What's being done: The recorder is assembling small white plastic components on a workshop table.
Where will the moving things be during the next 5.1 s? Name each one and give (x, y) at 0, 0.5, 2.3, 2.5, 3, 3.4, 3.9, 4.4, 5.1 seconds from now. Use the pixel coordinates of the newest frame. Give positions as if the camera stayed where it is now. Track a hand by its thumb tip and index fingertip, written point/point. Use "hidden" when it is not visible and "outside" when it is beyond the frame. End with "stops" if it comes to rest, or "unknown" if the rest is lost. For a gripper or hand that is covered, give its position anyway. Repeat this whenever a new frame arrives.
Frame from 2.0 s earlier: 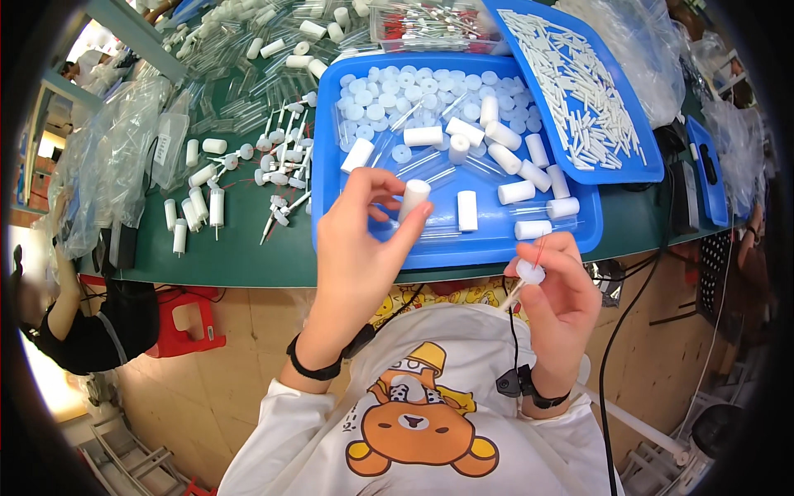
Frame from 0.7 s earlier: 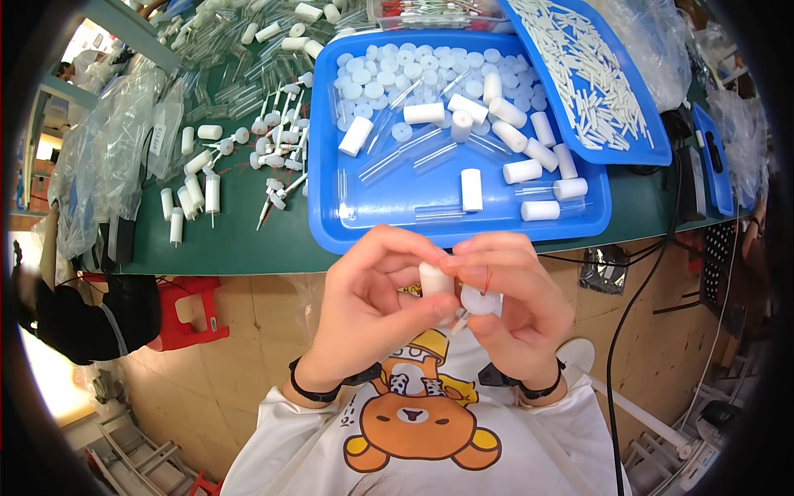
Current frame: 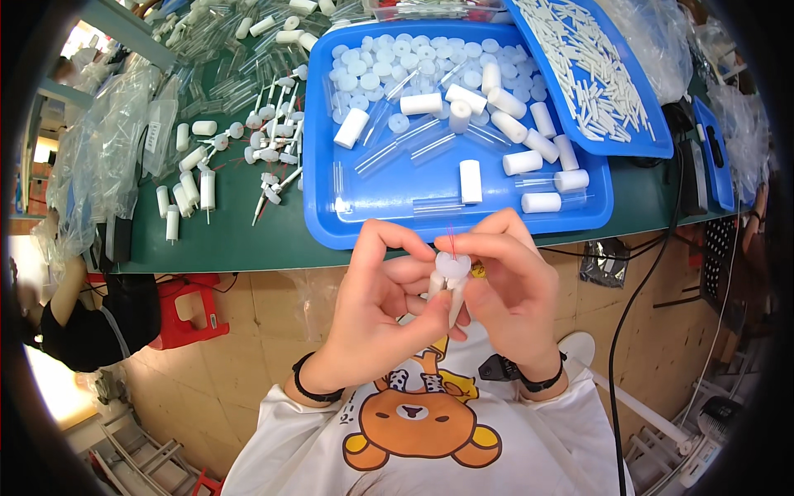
white foam cylinder: (438, 285) (442, 290) (501, 287) (503, 294) (465, 297) (453, 310) (448, 309) (435, 313) (426, 302)
translucent cap with white stem and red wires: (453, 267) (460, 266) (531, 292) (534, 295) (496, 288) (467, 289) (452, 281) (439, 284) (427, 284)
clear tube: (437, 205) (437, 205) (464, 287) (467, 291) (456, 300) (448, 315) (445, 315) (433, 317) (426, 304)
left hand: (450, 298)/(427, 251) (458, 304)/(436, 271) (458, 307)/(482, 262) (461, 313)/(482, 266) (461, 325)/(468, 274) (440, 299)/(473, 293) (434, 287)/(482, 279) (424, 282)/(473, 271) (430, 296)/(452, 304)
right hand: (458, 280)/(452, 246) (465, 277)/(468, 244) (492, 306)/(502, 272) (492, 314)/(502, 279) (460, 319)/(459, 251) (481, 306)/(477, 257) (461, 295)/(466, 267) (461, 299)/(459, 276) (439, 335)/(437, 284)

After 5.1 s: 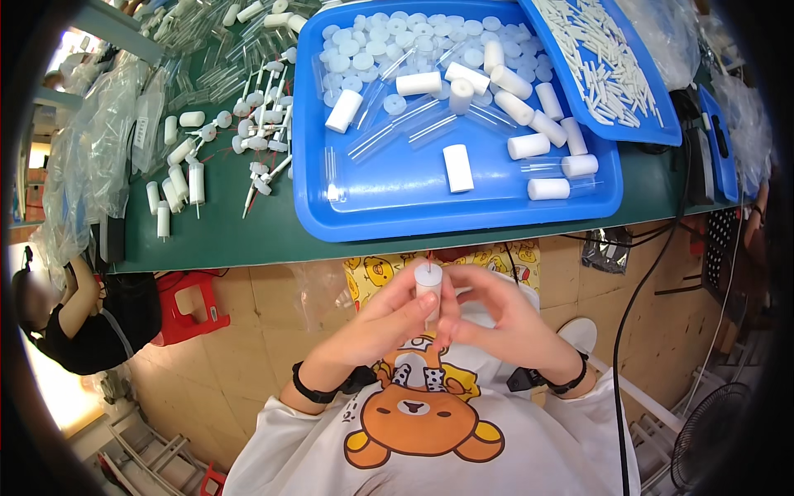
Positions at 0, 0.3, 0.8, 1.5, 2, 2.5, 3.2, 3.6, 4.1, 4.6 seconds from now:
white foam cylinder: (428, 295) (434, 272) (432, 271) (434, 269) (432, 282) (440, 272) (432, 274) (430, 271) (422, 271) (424, 265)
translucent cap with white stem and red wires: (428, 275) (434, 259) (433, 261) (434, 259) (431, 268) (436, 263) (429, 263) (428, 263) (422, 260) (423, 257)
clear tube: (428, 298) (434, 274) (432, 274) (434, 270) (431, 284) (440, 273) (432, 275) (430, 272) (422, 272) (424, 266)
left hand: (431, 289)/(455, 297) (436, 273)/(455, 284) (435, 277)/(446, 292) (443, 271)/(453, 286) (424, 282)/(447, 293) (441, 275)/(456, 270) (439, 282)/(447, 282) (441, 276)/(452, 275) (425, 283)/(439, 280) (431, 269)/(442, 274)
right hand: (441, 329)/(439, 275) (408, 309)/(410, 273) (401, 300)/(402, 281) (408, 298)/(410, 274) (405, 299)/(403, 281) (418, 286)/(415, 267) (409, 296)/(405, 270) (417, 286)/(412, 262) (397, 293)/(400, 269) (403, 279)/(402, 262)

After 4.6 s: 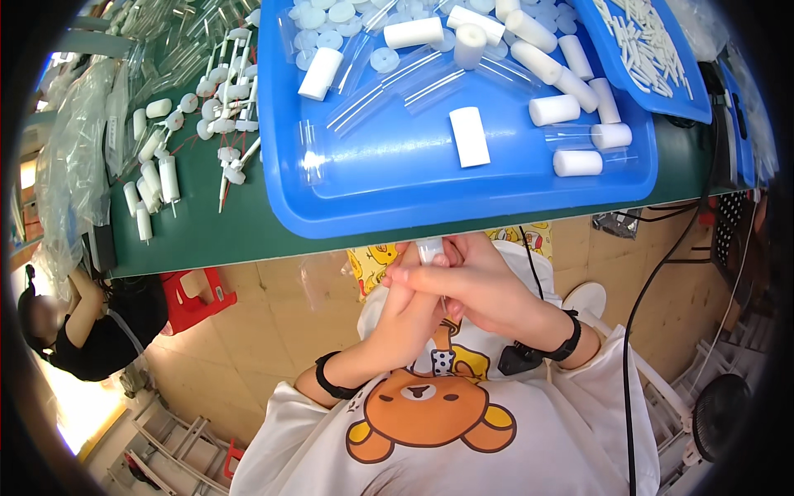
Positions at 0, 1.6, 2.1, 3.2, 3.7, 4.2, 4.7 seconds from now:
white foam cylinder: (431, 253) (412, 348) (431, 320) (198, 179) stops
translucent cap with white stem and red wires: (429, 242) hidden hidden (187, 162) stops
clear tube: (431, 254) (412, 349) (431, 321) (198, 181) stops
translucent cap with white stem and red wires: (228, 159) (228, 159) (228, 159) (213, 169) (407, 269) (569, 136) (538, 93)
left hand: (439, 255)/(452, 259) (396, 326)/(460, 330) (433, 338)/(437, 293) (207, 197)/(196, 192) (385, 274)/(366, 267) (439, 242)/(430, 210) (437, 239)/(430, 209)
right hand: (406, 270)/(405, 246) (427, 331)/(413, 306) (425, 298)/(415, 288) (427, 301)/(415, 289) (424, 309)/(413, 239) (541, 148)/(555, 112) (533, 93)/(534, 80)

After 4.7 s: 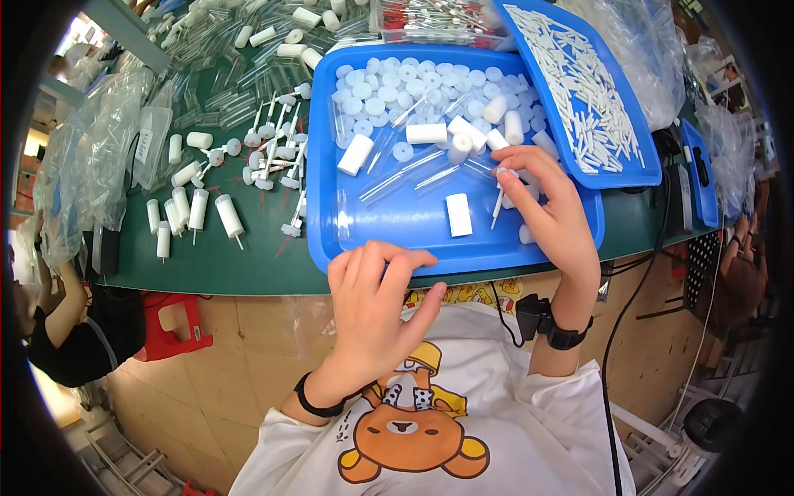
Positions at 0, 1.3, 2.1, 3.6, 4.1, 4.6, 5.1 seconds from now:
translucent cap with white stem and red wires: (507, 181) (497, 309) (475, 324) (513, 302) (544, 298) (542, 324) (519, 337)
white foam cylinder: (512, 161) (441, 305) (442, 327) (480, 310) (515, 288) (507, 316) (487, 330)
clear tube: (383, 188) (383, 188) (383, 188) (383, 188) (387, 191) (440, 315) (453, 324)
left hand: (429, 288)/(426, 264) (445, 326)/(442, 277) (436, 331)/(446, 283) (450, 325)/(463, 296) (377, 208)/(378, 173) (419, 329)/(453, 292) (460, 352)/(463, 304)
right hand: (503, 182)/(505, 171) (494, 323)/(462, 291) (456, 346)/(447, 301) (476, 322)/(488, 286) (493, 309)/(528, 274) (486, 339)/(513, 312) (467, 347)/(487, 324)

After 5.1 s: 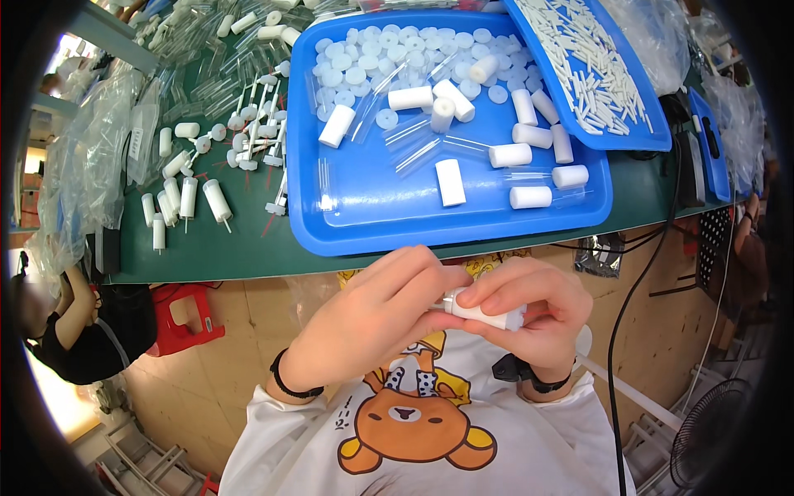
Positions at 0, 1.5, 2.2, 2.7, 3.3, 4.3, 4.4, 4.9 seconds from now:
translucent cap with white stem and red wires: (515, 316) (439, 275) (424, 294) (420, 290) (416, 287) (418, 276) (418, 275) (418, 269)
white foam cylinder: (481, 309) (436, 303) (422, 307) (413, 324) (413, 301) (418, 288) (415, 286) (418, 278)
clear tube: (445, 301) (435, 308) (422, 310) (412, 326) (413, 301) (419, 286) (416, 284) (419, 278)
left hand: (455, 332)/(456, 279) (418, 294)/(464, 291) (431, 309)/(450, 283) (415, 290)/(447, 296) (419, 297)/(437, 307) (424, 282)/(434, 298) (423, 279)/(437, 291) (425, 272)/(436, 282)
right hand: (460, 328)/(480, 302) (454, 291)/(453, 268) (451, 312)/(440, 286) (455, 320)/(434, 300) (407, 331)/(411, 280) (391, 304)/(402, 282) (393, 305)/(404, 282) (397, 296)/(401, 276)

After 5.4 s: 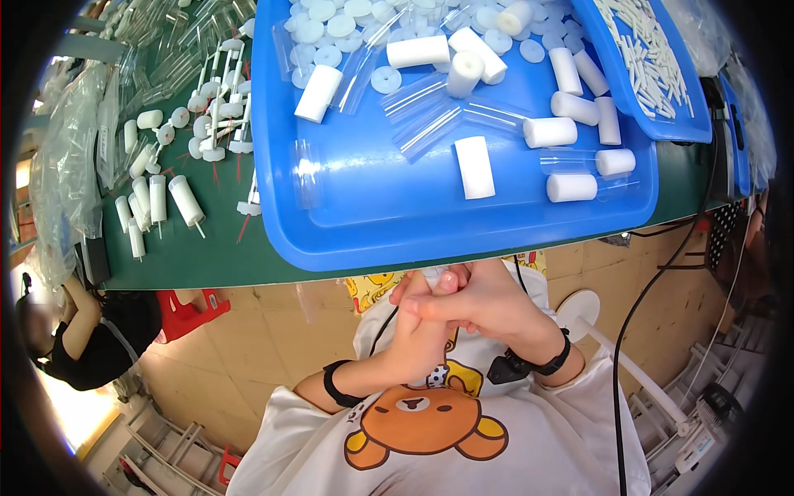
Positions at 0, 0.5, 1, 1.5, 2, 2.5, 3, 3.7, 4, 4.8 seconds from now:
translucent cap with white stem and red wires: (434, 272) (414, 273) (411, 271) (418, 276) (397, 279) (409, 281) (416, 277) (404, 276) (417, 343) (420, 343)
white foam cylinder: (434, 280) (416, 290) (416, 289) (420, 286) (403, 294) (414, 301) (420, 288) (404, 292) (412, 367) (424, 377)
clear tube: (434, 281) (416, 291) (416, 291) (420, 287) (403, 296) (414, 302) (420, 289) (404, 293) (412, 369) (424, 379)
left hand: (447, 273)/(460, 281) (416, 294)/(439, 296) (410, 293)/(434, 298) (436, 284)/(444, 283) (405, 298)/(427, 292) (409, 304)/(439, 307) (430, 289)/(444, 294) (411, 302)/(425, 301) (407, 356)/(434, 364) (394, 365)/(455, 347)
right hand: (415, 301)/(411, 269) (395, 332)/(402, 257) (389, 315)/(395, 275) (410, 304)/(412, 260) (383, 325)/(388, 271) (387, 324)/(389, 274) (405, 302)/(410, 275) (380, 321)/(375, 280) (416, 401)/(404, 305) (467, 333)/(456, 303)

